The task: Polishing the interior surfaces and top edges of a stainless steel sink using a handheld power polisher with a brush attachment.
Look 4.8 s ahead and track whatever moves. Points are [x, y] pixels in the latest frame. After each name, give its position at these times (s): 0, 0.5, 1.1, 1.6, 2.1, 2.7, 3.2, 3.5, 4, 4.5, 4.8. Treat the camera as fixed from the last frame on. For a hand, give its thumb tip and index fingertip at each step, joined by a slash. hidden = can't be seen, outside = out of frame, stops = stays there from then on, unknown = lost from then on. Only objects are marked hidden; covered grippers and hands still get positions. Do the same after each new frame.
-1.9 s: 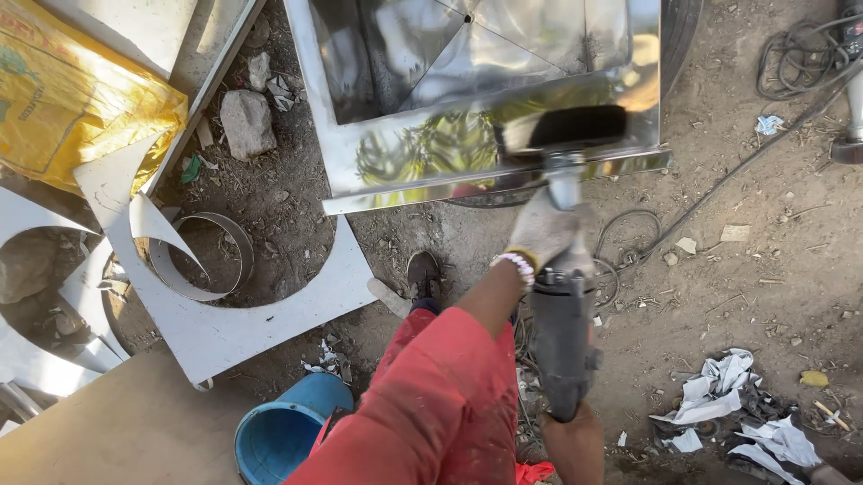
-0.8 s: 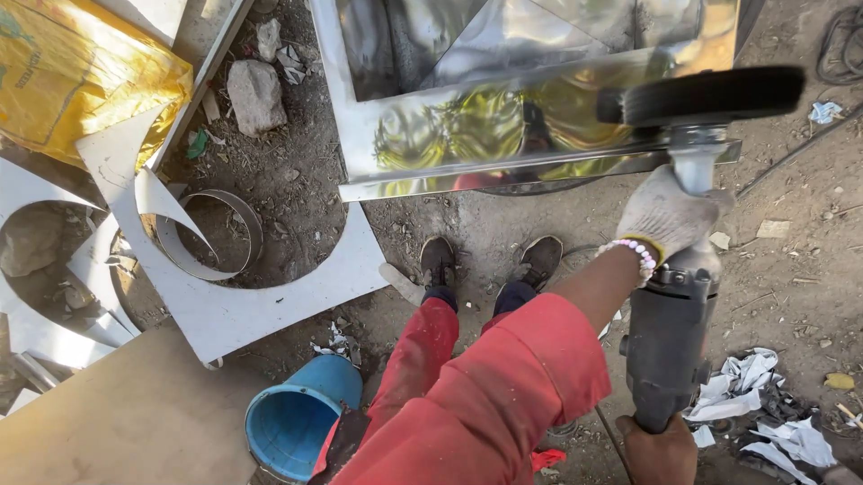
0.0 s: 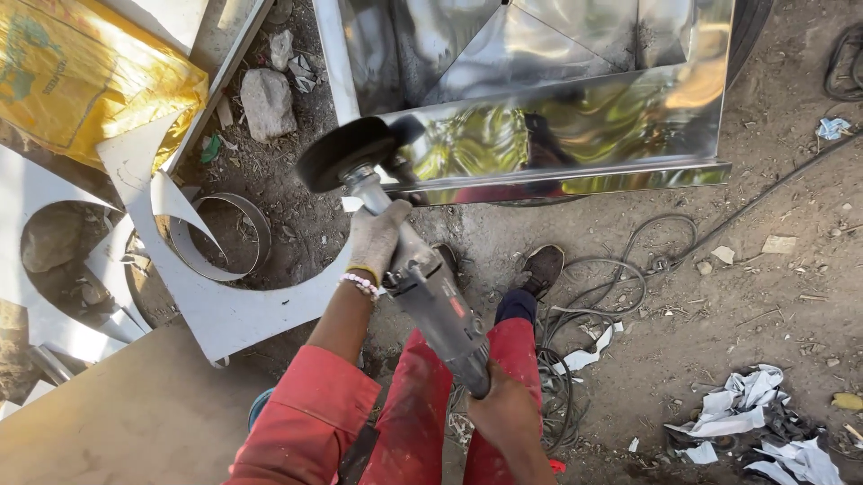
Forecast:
gray power polisher with black wheel: [418, 269] [671, 279] [414, 265] [527, 262] [512, 265] [435, 254] [399, 254] [541, 255] [642, 247] [640, 252] [580, 256]
left hand: [413, 207]/[403, 212] [700, 216]/[678, 209] [410, 203]/[403, 217] [527, 190]/[510, 199] [521, 195]/[506, 199] [433, 190]/[418, 199] [398, 191]/[386, 204] [554, 186]/[543, 199] [690, 177]/[668, 195] [675, 177]/[640, 175] [613, 177]/[599, 182]
right hand: [480, 397]/[480, 366] [609, 433]/[626, 438] [466, 401]/[467, 383] [538, 413]/[553, 404] [514, 411]/[525, 404] [468, 400]/[477, 381] [453, 391]/[452, 373] [540, 404]/[549, 394] [610, 410]/[622, 399] [619, 423]/[625, 408] [579, 422]/[592, 405]

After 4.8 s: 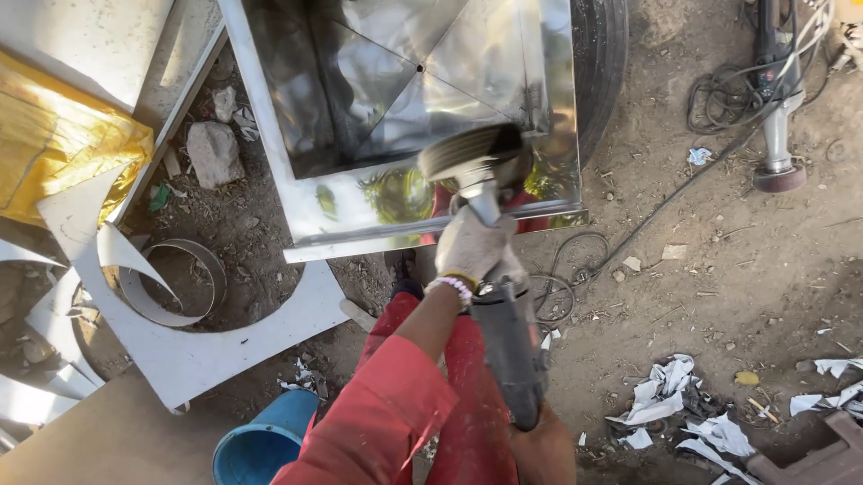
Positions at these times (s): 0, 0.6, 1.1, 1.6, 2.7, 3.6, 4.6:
gray power polisher with black wheel: [498, 286] [446, 289] [475, 294] [371, 288] [372, 290] [344, 279] [382, 275]
left hand: [507, 225]/[501, 227] [433, 236]/[433, 238] [463, 239]/[459, 242] [360, 236]/[355, 245] [361, 236]/[360, 246] [331, 234]/[330, 241] [356, 227]/[358, 233]
right hand: [510, 428]/[523, 412] [474, 423]/[497, 410] [493, 442]/[512, 426] [438, 426]/[444, 408] [435, 434]/[445, 413] [418, 411]/[420, 397] [458, 410]/[476, 379]

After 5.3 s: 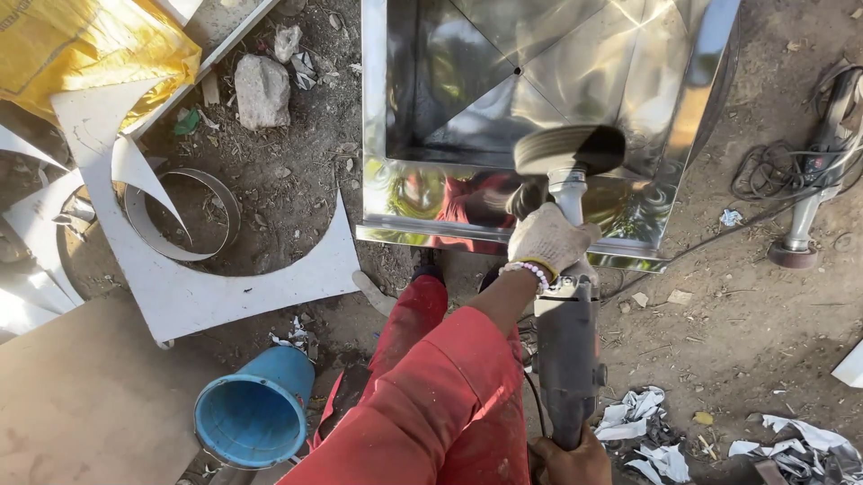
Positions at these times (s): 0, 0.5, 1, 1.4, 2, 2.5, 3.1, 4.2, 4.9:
gray power polisher with black wheel: [568, 286] [494, 277] [611, 298] [546, 289] [558, 301] [566, 308] [495, 297] [483, 166] [475, 53]
left hand: [587, 229]/[562, 230] [515, 220]/[489, 220] [661, 246]/[619, 240] [590, 235]/[553, 223] [600, 247]/[578, 247] [606, 258]/[580, 253] [517, 247]/[502, 248] [441, 115]/[446, 132] outside/[442, 16]
right hand: [539, 440]/[553, 435] [510, 431]/[516, 409] [567, 446]/[580, 442] [544, 442]/[545, 425] [539, 445]/[545, 434] [542, 449]/[555, 439] [504, 437]/[511, 417] [594, 272]/[602, 255] [578, 188]/[590, 174]

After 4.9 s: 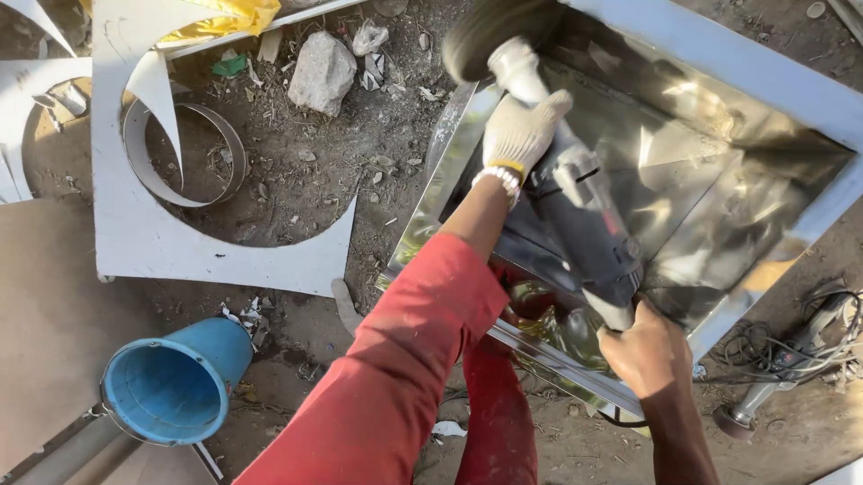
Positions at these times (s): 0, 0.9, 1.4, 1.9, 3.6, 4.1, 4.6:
gray power polisher with black wheel: [562, 168] [539, 210] [569, 142] [608, 208] [496, 443] outside [655, 480]
left hand: [563, 105]/[547, 121] [542, 134]/[524, 153] [606, 73]/[577, 84] [663, 146]/[626, 147] [571, 391]/[572, 411] [693, 470]/[650, 443] outside
right hand: [603, 332]/[617, 319] [584, 376]/[601, 355] [544, 318]/[548, 302] [552, 380]/[579, 365] outside unknown

